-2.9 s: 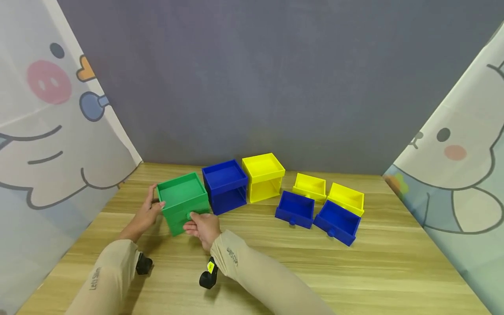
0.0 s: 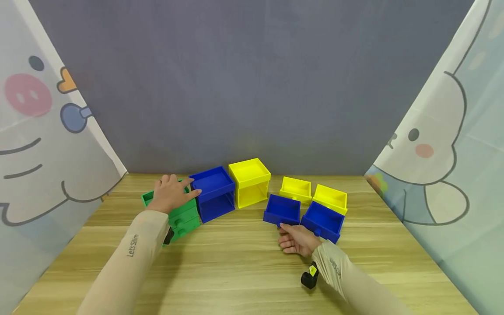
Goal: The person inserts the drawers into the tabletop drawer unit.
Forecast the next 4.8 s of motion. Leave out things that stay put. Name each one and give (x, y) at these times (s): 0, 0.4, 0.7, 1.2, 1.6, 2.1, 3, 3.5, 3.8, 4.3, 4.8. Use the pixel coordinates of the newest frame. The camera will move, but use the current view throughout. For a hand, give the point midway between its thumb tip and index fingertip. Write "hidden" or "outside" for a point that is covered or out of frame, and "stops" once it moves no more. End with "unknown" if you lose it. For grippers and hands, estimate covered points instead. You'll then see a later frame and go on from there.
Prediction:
blue plastic drawer with knob: (282, 211) (282, 211) (282, 211) (283, 210) (281, 210) (263, 214) (230, 217) (226, 215) stops
right hand: (279, 232) (278, 231) (275, 229) (277, 228) (277, 227) (265, 233) (233, 237) (228, 234) stops

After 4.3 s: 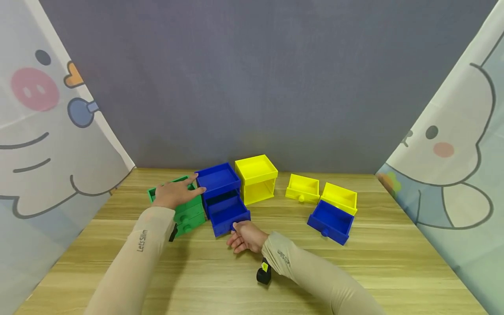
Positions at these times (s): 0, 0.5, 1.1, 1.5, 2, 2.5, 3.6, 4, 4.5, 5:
blue plastic drawer with knob: (228, 215) (228, 215) (227, 214) (227, 212) (226, 212) (226, 211) (224, 208) stops
right hand: (229, 234) (229, 234) (228, 233) (228, 230) (226, 227) (226, 222) (222, 216) (222, 215) stops

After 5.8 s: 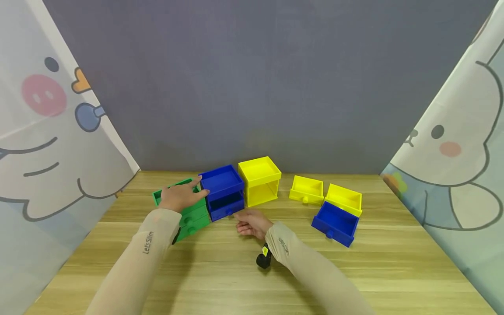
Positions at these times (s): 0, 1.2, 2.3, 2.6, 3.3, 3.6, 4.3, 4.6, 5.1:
blue plastic drawer with knob: (335, 223) (335, 223) (335, 223) (335, 222) (336, 221) (331, 222) (307, 222) (294, 223) (266, 222)
right hand: (233, 221) (311, 233) (331, 239) (332, 238) (334, 235) (333, 236) (309, 241) (295, 245) (270, 246)

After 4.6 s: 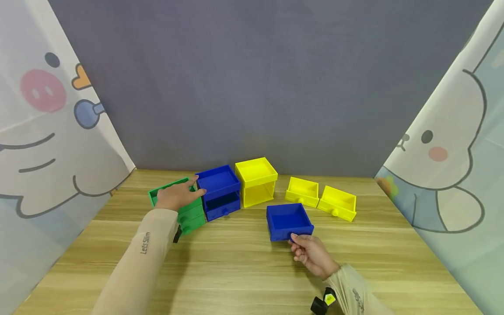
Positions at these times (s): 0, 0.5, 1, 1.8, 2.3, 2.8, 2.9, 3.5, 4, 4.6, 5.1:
blue plastic drawer with knob: (289, 221) (262, 221) (242, 221) (232, 211) (232, 208) (228, 208) (228, 206) (227, 204) stops
right hand: (290, 243) (265, 244) (244, 244) (232, 234) (231, 231) (227, 229) (227, 228) (226, 225) (224, 222) (227, 219) (226, 214)

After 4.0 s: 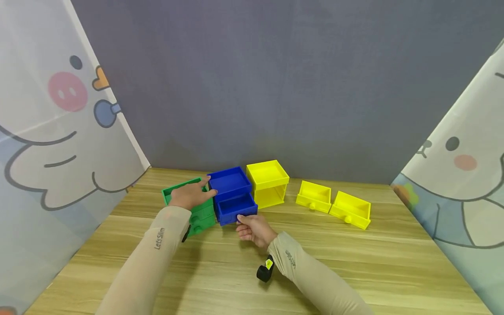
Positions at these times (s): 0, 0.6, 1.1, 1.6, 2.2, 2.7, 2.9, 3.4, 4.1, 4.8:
left hand: (210, 185) (210, 185) (209, 185) (210, 185) (209, 185) (209, 185) (209, 184) (218, 178) (255, 188) (256, 186)
right hand: (233, 224) (236, 222) (235, 216) (232, 210) (230, 207) (229, 204) (232, 207) (305, 220) (318, 217) (312, 209)

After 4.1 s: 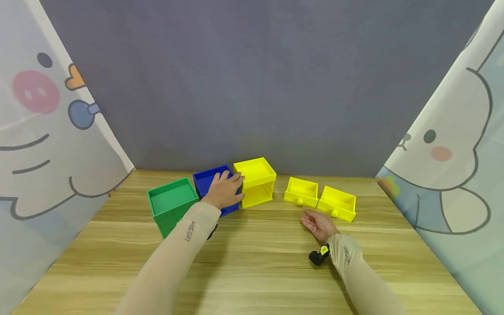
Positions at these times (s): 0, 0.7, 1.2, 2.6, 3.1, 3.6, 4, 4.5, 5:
yellow plastic drawer with knob: (301, 192) (301, 192) (300, 193) (274, 209) (263, 206) stops
right hand: (306, 213) (300, 205) (298, 203) (280, 228) (269, 225) (265, 223) stops

